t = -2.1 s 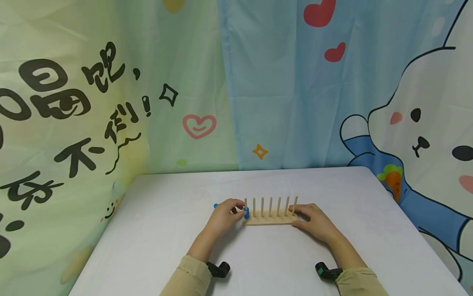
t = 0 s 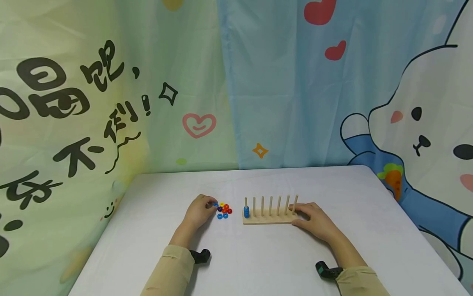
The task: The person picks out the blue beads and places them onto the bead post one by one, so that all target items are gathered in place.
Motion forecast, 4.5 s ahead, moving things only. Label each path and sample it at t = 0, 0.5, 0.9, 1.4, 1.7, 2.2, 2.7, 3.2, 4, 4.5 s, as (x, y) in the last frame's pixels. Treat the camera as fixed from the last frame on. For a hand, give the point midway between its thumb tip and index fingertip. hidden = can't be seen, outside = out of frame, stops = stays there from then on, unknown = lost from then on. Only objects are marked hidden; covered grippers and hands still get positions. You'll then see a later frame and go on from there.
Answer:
blue bead: (215, 205) (215, 202) (220, 196) (237, 191) (244, 194) (246, 199) (247, 206) stops
left hand: (223, 204) (223, 202) (228, 194) (245, 190) (251, 193) (253, 198) (253, 205) (249, 206) (227, 211) (227, 214)

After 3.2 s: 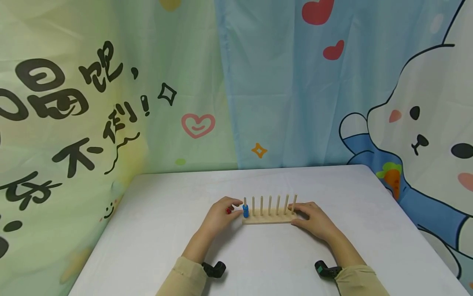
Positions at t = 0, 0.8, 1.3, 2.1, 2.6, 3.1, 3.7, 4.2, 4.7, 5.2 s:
blue bead: (219, 216) (219, 216) (219, 216) (218, 213) (221, 205) (232, 197) (244, 196) (245, 200) (246, 204) (246, 204)
left hand: (248, 205) (226, 211) (226, 214) (226, 211) (228, 203) (239, 195) (251, 195) (252, 199) (252, 203) (238, 206)

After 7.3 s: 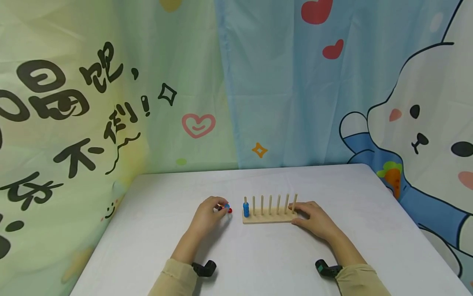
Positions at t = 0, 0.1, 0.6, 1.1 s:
blue bead: (226, 206) (227, 204) (237, 195) (245, 197)
left hand: (234, 205) (235, 202) (243, 194) (252, 195)

